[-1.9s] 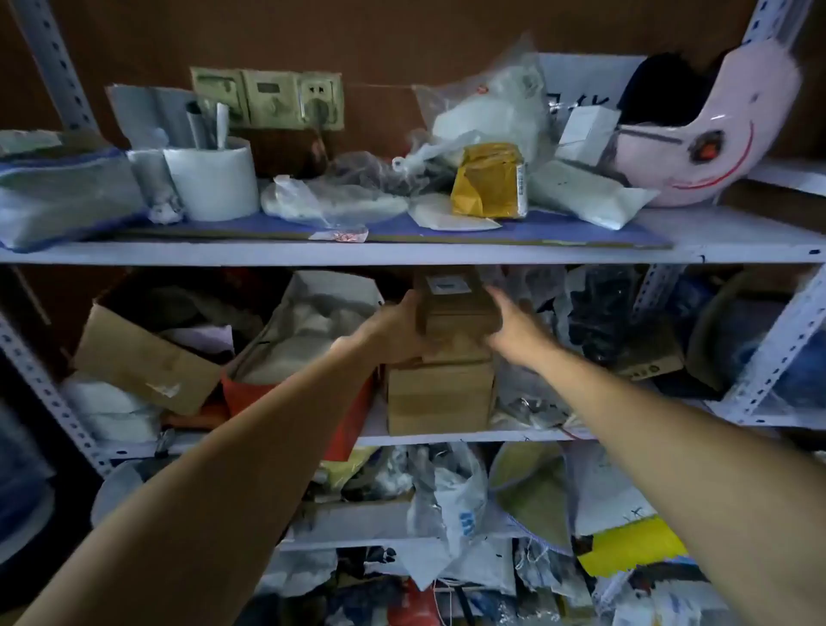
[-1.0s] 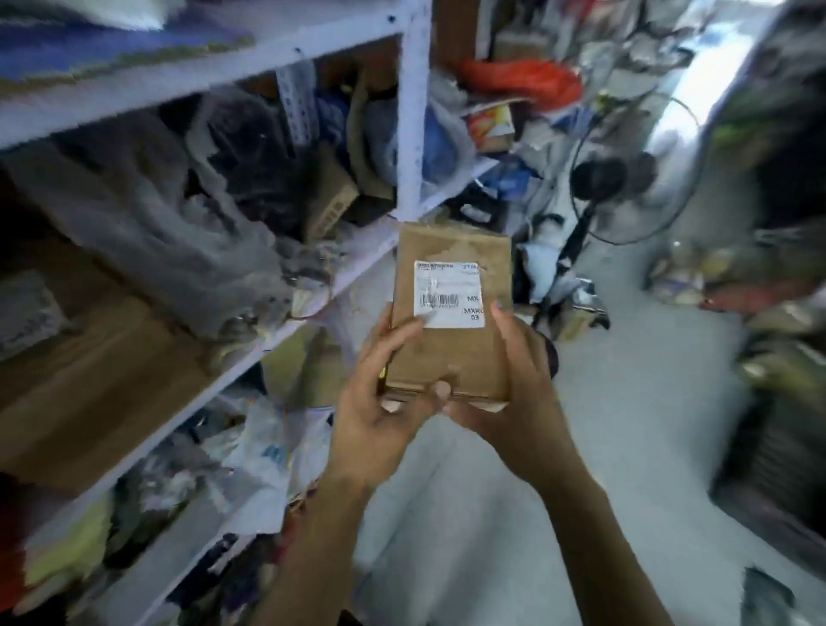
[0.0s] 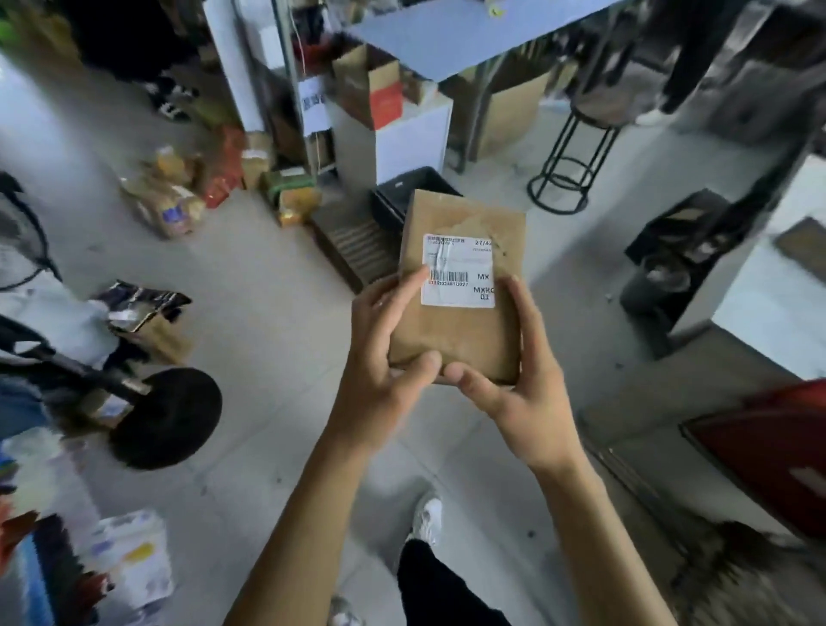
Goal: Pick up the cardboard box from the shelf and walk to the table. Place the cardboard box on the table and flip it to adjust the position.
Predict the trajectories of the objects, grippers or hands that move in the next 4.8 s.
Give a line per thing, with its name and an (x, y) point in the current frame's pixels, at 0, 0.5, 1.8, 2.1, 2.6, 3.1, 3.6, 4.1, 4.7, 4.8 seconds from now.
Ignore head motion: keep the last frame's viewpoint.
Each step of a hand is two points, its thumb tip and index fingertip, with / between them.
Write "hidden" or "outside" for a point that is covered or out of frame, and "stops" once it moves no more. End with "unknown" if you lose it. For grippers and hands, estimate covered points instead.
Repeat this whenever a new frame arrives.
small sealed cardboard box: (460, 287) (576, 166) outside outside outside outside outside outside (515, 2) (515, 1)
left hand: (427, 355)/(428, 273) (542, 209)/(554, 151) (629, 9)/outside outside outside outside outside outside (525, 6)/outside (530, 9)/outside
right hand: (448, 365)/(504, 278) (561, 211)/(623, 163) (644, 2)/outside outside outside outside outside outside outside outside

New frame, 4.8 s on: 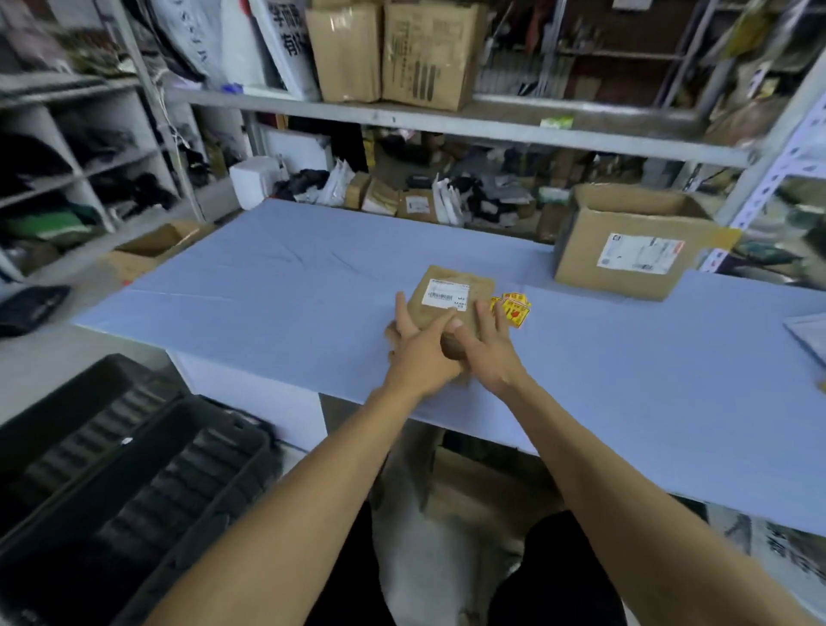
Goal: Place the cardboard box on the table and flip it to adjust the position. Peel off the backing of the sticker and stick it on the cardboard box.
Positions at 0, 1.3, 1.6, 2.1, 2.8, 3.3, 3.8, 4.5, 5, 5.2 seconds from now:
small sealed cardboard box: (449, 310) (410, 269) stops
yellow and red fragile sticker: hidden (505, 306) (505, 306) (514, 307) (478, 325) (452, 337) (465, 336) (460, 345) stops
left hand: (460, 356)/(457, 312) (368, 291)/(361, 245) (411, 324)/(411, 301) (499, 314)/(491, 311) (473, 322)/(471, 315) (444, 346)/(445, 341) (455, 346)/(459, 338) (454, 346)/(458, 345) stops
right hand: (453, 322)/(478, 297) (435, 296)/(450, 250) (489, 328)/(504, 303) (520, 309)/(526, 303) (479, 325)/(483, 335) (453, 352)/(458, 353) (465, 344)/(459, 351) stops

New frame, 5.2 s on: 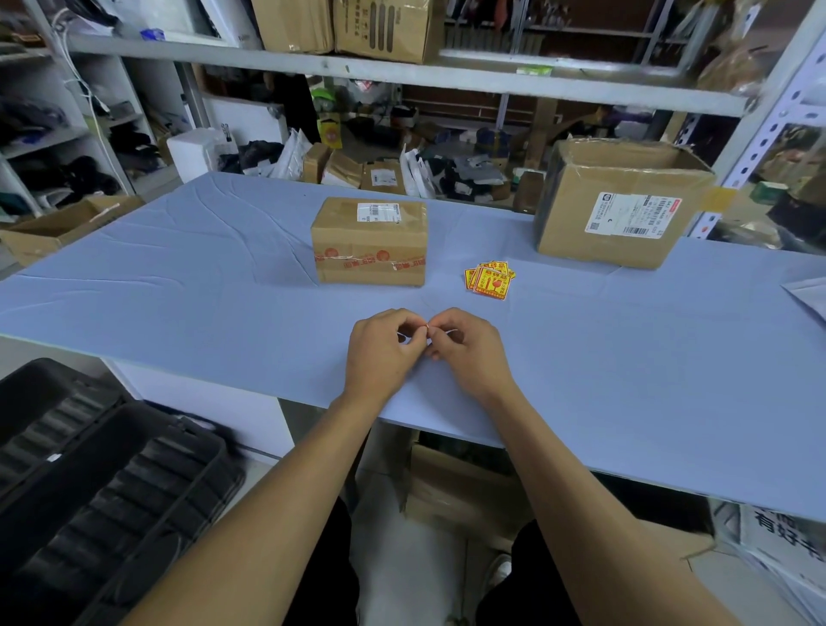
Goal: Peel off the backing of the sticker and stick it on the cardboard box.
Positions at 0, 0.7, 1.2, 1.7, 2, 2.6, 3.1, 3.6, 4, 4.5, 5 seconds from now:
white sticker backing paper: hidden hidden hidden hidden hidden hidden hidden hidden hidden (435, 315) (469, 317)
left hand: (420, 328)/(424, 331) (422, 331)/(423, 338) (423, 333)/(423, 335) (423, 335)/(420, 339) (419, 331)/(418, 335) (423, 333)/(420, 337) (425, 334)/(423, 335) (422, 333)/(423, 334) (418, 332)/(420, 335) (393, 322)/(399, 325) (391, 319)/(396, 319)
right hand: (436, 330)/(428, 335) (433, 337)/(427, 341) (437, 335)/(427, 341) (434, 336)/(426, 344) (441, 331)/(433, 336) (435, 332)/(426, 340) (438, 331)/(428, 338) (436, 333)/(427, 339) (430, 334)/(425, 341) (443, 336)/(439, 338) (494, 329)/(490, 337)

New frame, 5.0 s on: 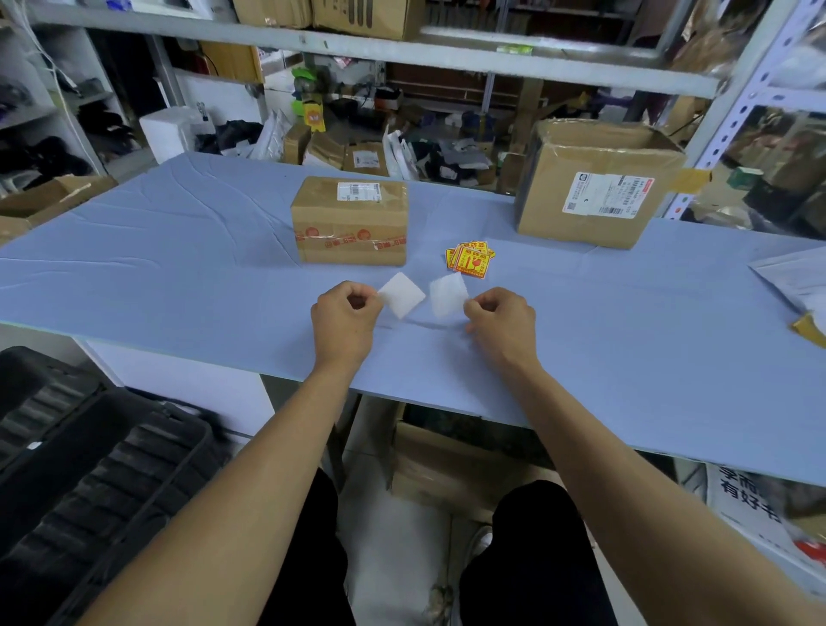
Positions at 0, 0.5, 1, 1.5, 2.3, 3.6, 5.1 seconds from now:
yellow and red fragile sticker: (401, 296) (398, 293) (387, 302) (406, 283) (386, 255) (387, 238) (388, 239)
white sticker backing paper: (448, 294) hidden hidden hidden (431, 304) stops
left hand: (372, 296)/(376, 296) (372, 297)/(376, 295) (377, 303)/(383, 306) (364, 284)/(366, 288) (374, 252)/(373, 257) (372, 225)/(368, 234) (381, 236)/(346, 196)
right hand: (472, 305)/(467, 313) (409, 311)/(413, 310) (384, 306)/(391, 305) (423, 291)/(421, 301) (398, 247)/(403, 259) (397, 228)/(404, 244) (393, 236)/(396, 200)

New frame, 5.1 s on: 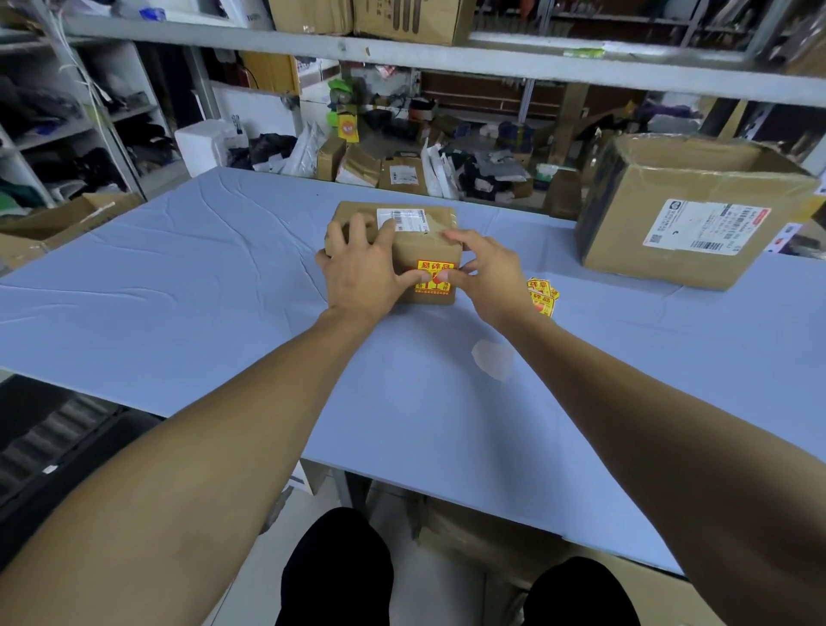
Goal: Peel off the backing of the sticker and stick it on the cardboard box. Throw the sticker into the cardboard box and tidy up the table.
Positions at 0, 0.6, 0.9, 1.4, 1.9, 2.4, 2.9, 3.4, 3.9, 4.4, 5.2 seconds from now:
yellow and red fragile sticker: (435, 278) (435, 276) (434, 283) (430, 296) (430, 296) (430, 296) (430, 296) (430, 296) hidden hidden (436, 298)
white sticker backing paper: (492, 359) (492, 359) (492, 359) (492, 359) (530, 405) (595, 421) (596, 392) (649, 278) (694, 153) hidden hidden
left hand: (426, 274)/(387, 225) (429, 285)/(384, 229) (406, 295)/(387, 230) (464, 364)/(455, 327) (519, 401)/(520, 404) (595, 426)/(604, 411) (599, 390)/(602, 392) (656, 271)/(633, 294) (701, 145)/(695, 152) (640, 168)/(625, 156) (363, 293)/(356, 224)
right hand: (440, 275)/(445, 232) (431, 286)/(446, 234) (439, 296)/(446, 242) (478, 339)/(493, 329) (543, 404)/(543, 403) (617, 418)/(612, 418) (623, 398)/(608, 387) (688, 275)/(678, 302) (778, 163)/(779, 183) (697, 159)/(690, 178) (431, 285)/(438, 224)

